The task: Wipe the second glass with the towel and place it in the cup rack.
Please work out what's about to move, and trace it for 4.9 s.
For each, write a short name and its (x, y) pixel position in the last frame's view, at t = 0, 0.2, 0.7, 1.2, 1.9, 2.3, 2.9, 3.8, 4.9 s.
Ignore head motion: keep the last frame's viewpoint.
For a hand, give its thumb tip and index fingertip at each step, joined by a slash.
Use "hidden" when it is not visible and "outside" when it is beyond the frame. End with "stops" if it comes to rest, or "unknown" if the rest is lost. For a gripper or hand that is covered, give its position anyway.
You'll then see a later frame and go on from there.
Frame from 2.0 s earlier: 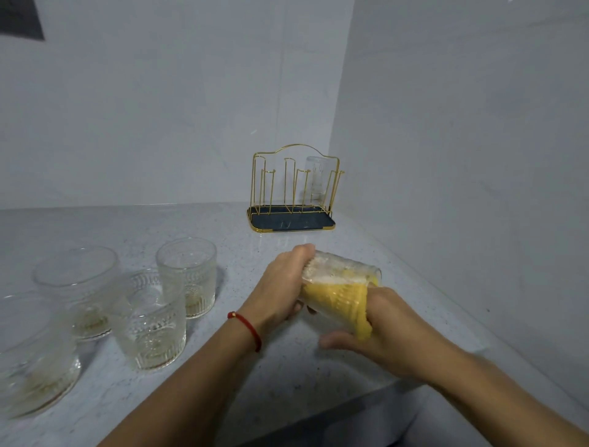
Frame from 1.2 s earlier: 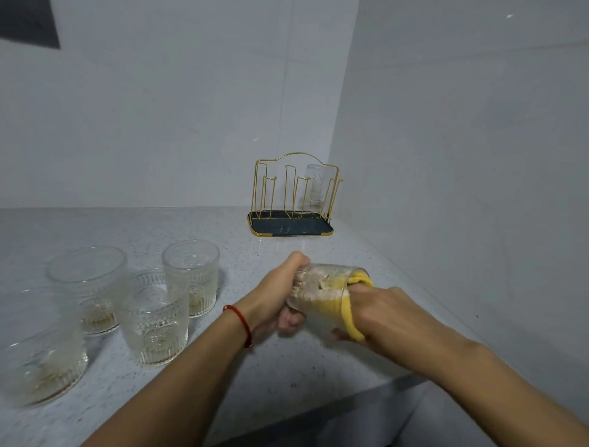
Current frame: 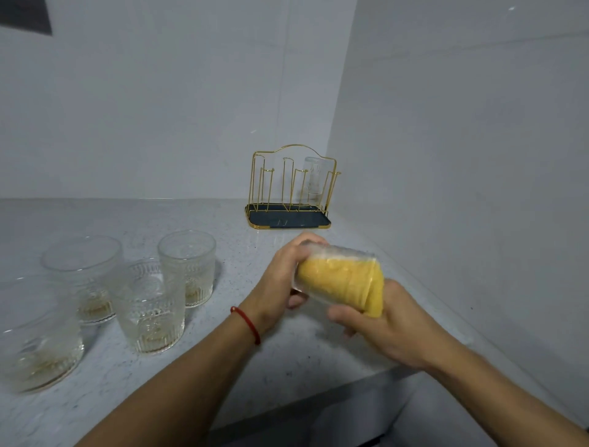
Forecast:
clear embossed drinking glass: (336, 278) (333, 294) (337, 302) (332, 298) (303, 283) (301, 283) (319, 276) (325, 276) (318, 275)
yellow towel: (345, 282) (341, 300) (348, 311) (343, 310) (387, 279) (351, 271) (347, 291) (354, 297) (345, 298)
left hand: (309, 244)/(326, 257) (310, 241)/(324, 260) (310, 252)/(330, 262) (309, 248)/(328, 255) (301, 255)/(297, 261) (286, 253)/(296, 266) (299, 241)/(321, 254) (304, 248)/(317, 247) (297, 245)/(314, 267)
right hand: (333, 299)/(328, 297) (331, 301)/(317, 296) (340, 298)/(324, 296) (361, 295)/(324, 285) (430, 291)/(387, 257) (325, 284)/(325, 265) (341, 267)/(338, 283) (352, 267)/(349, 291) (345, 268)/(346, 294)

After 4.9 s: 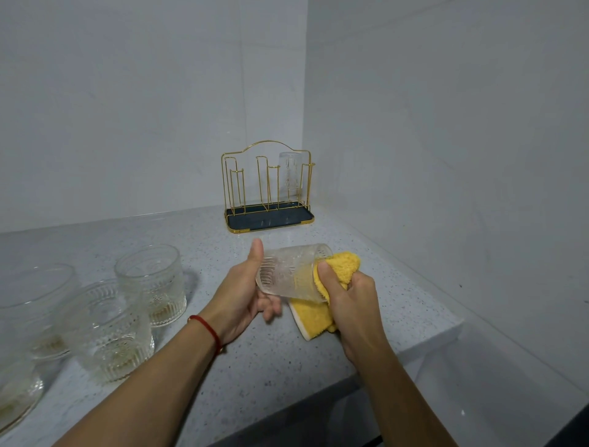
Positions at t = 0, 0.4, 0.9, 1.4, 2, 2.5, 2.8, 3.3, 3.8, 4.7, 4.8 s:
clear embossed drinking glass: (294, 273) (296, 272) (296, 272) (296, 270) (281, 257) (278, 301) (281, 303) (288, 253) (264, 110) (260, 163) (260, 168)
yellow towel: (325, 293) (327, 289) (325, 295) (324, 294) (331, 279) (297, 242) (284, 241) (330, 214) (310, 238) (307, 247) (305, 245)
left hand: (266, 244)/(291, 265) (277, 260)/(285, 239) (272, 247)/(294, 260) (263, 242)/(285, 271) (259, 235)/(259, 221) (289, 257)/(269, 226) (291, 257)/(281, 238) (302, 208)/(277, 205) (257, 81)/(235, 99) (273, 149)/(252, 144) (271, 152)/(253, 149)
right hand: (320, 262)/(326, 289) (322, 261)/(322, 286) (322, 261)/(329, 287) (320, 262)/(328, 290) (333, 256)/(321, 265) (298, 242)/(298, 261) (284, 249)/(284, 267) (323, 201)/(319, 208) (315, 208)/(318, 225) (316, 224)/(318, 231) (316, 222)/(316, 228)

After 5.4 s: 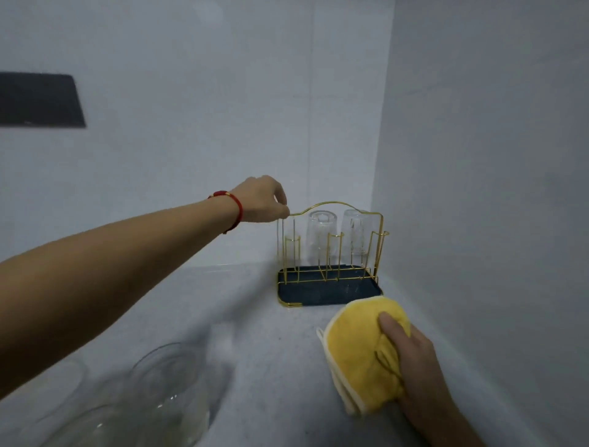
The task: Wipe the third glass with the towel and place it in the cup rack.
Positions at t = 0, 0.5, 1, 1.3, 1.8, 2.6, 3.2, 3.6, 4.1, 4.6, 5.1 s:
yellow towel: (364, 352) (350, 426) (377, 392) (375, 393) (388, 369) (408, 386) (416, 385) (413, 388) (406, 390) (404, 392) (404, 385)
clear embossed drinking glass: hidden (176, 407) (312, 418) (339, 372) (360, 351) (386, 379) (384, 375) (385, 377) (387, 379) (380, 371) (377, 367)
left hand: (289, 209)/(285, 206) (195, 408)/(201, 344) (356, 399)/(320, 323) (370, 345)/(311, 322) (369, 376)/(349, 331) (382, 385)/(370, 404) (384, 387)/(365, 395) (384, 385)/(369, 410) (365, 376)/outside (346, 353)/outside (345, 350)/(392, 437)
right hand: (379, 307)/(374, 311) (391, 410)/(381, 410) (410, 367)/(356, 342) (384, 378)/(364, 336) (372, 340)/(369, 328) (418, 343)/(377, 336) (418, 349)/(385, 335) (416, 350)/(384, 337) (420, 348)/(376, 340) (404, 353)/(368, 343) (390, 361)/(368, 339)

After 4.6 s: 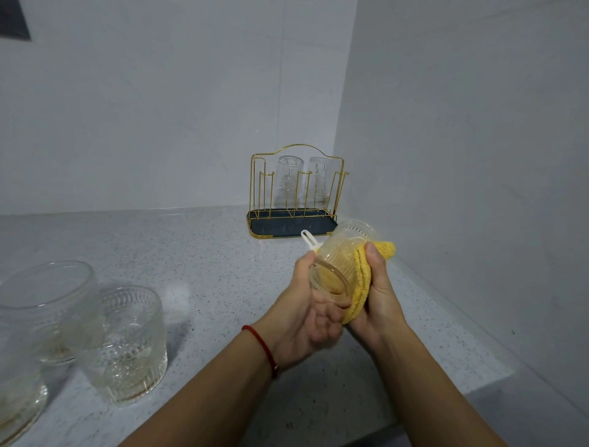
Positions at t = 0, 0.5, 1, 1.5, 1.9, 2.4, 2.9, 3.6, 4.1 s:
yellow towel: (358, 276) (359, 269) (357, 268) (354, 269) (370, 268) (341, 270) (335, 294) (346, 315) (346, 309)
clear embossed drinking glass: (342, 261) (341, 258) (346, 255) (335, 257) (329, 271) (316, 286) (314, 286) (341, 306) (339, 302)
left hand: (317, 249)/(352, 312) (317, 248)/(349, 302) (321, 249)/(343, 299) (315, 251)/(331, 293) (322, 277)/(314, 260) (307, 270)/(332, 275) (298, 261)/(300, 282) (303, 257)/(336, 262) (304, 251)/(339, 249)
right hand: (361, 244)/(332, 250) (352, 245)/(331, 248) (338, 251)/(329, 249) (350, 246)/(334, 243) (359, 243)/(340, 252) (366, 218)/(351, 228) (316, 343)/(319, 278) (310, 366)/(319, 322) (308, 332)/(320, 315)

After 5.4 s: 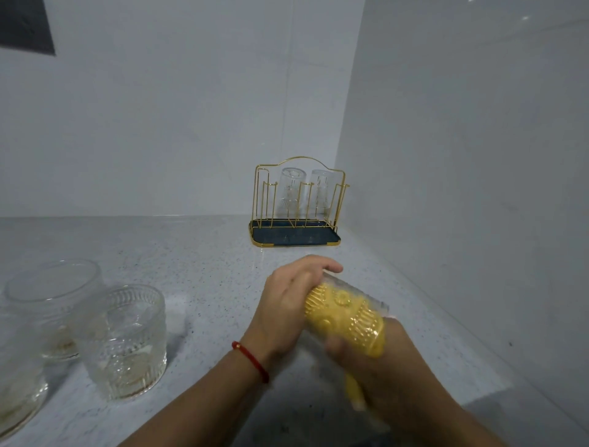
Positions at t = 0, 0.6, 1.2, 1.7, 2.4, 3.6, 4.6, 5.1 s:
yellow towel: (348, 323) (343, 324) (351, 312) (359, 344) (370, 349) (422, 302) (353, 314) (364, 314)
clear embossed drinking glass: (342, 313) (336, 313) (339, 304) (353, 328) (361, 334) (303, 282) (319, 305) (332, 298)
left hand: (315, 265)/(340, 270) (305, 263)/(332, 264) (316, 252)/(348, 276) (331, 266)/(365, 306) (319, 275)/(352, 272) (282, 262)/(302, 278) (299, 258)/(319, 286) (308, 273)/(327, 268)
right hand: (338, 313)/(319, 308) (379, 296)/(327, 305) (336, 363)/(331, 328) (348, 376)/(353, 351) (382, 329)/(351, 329) (518, 292)/(407, 269) (348, 294)/(336, 308) (363, 288)/(350, 307)

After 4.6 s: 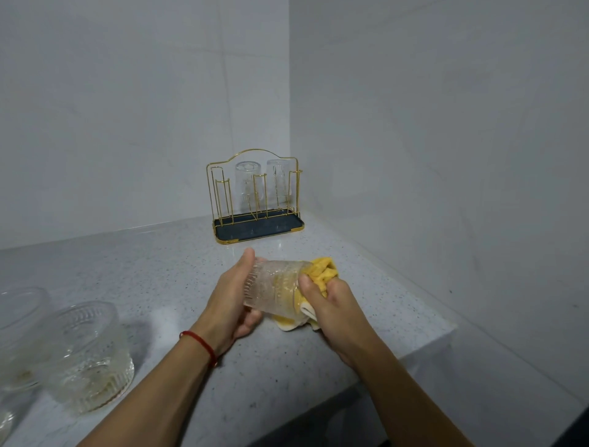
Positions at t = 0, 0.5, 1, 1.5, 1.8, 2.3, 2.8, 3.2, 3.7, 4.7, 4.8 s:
yellow towel: (311, 290) (322, 289) (320, 289) (324, 291) (324, 289) (325, 290) (327, 288) (327, 289) (328, 286) (310, 240) (278, 244)
clear embossed drinking glass: (278, 288) (290, 279) (292, 279) (294, 278) (296, 277) (299, 276) (297, 281) (301, 274) (297, 280) (277, 300) (273, 301)
left hand: (250, 248)/(277, 271) (262, 261)/(281, 253) (266, 255)/(288, 262) (266, 259)/(286, 257) (266, 260)/(288, 265) (271, 266)/(283, 249) (267, 258)/(292, 266) (270, 264)/(287, 258) (275, 255)/(296, 282) (284, 261)/(270, 240) (280, 259)/(270, 241)
right hand: (302, 273)/(297, 289) (316, 266)/(309, 285) (319, 268)/(313, 282) (319, 266)/(314, 282) (322, 263)/(319, 284) (324, 264)/(318, 283) (322, 265)/(319, 284) (325, 265)/(322, 282) (323, 265)/(316, 280) (315, 228)/(296, 245) (290, 242)/(287, 271)

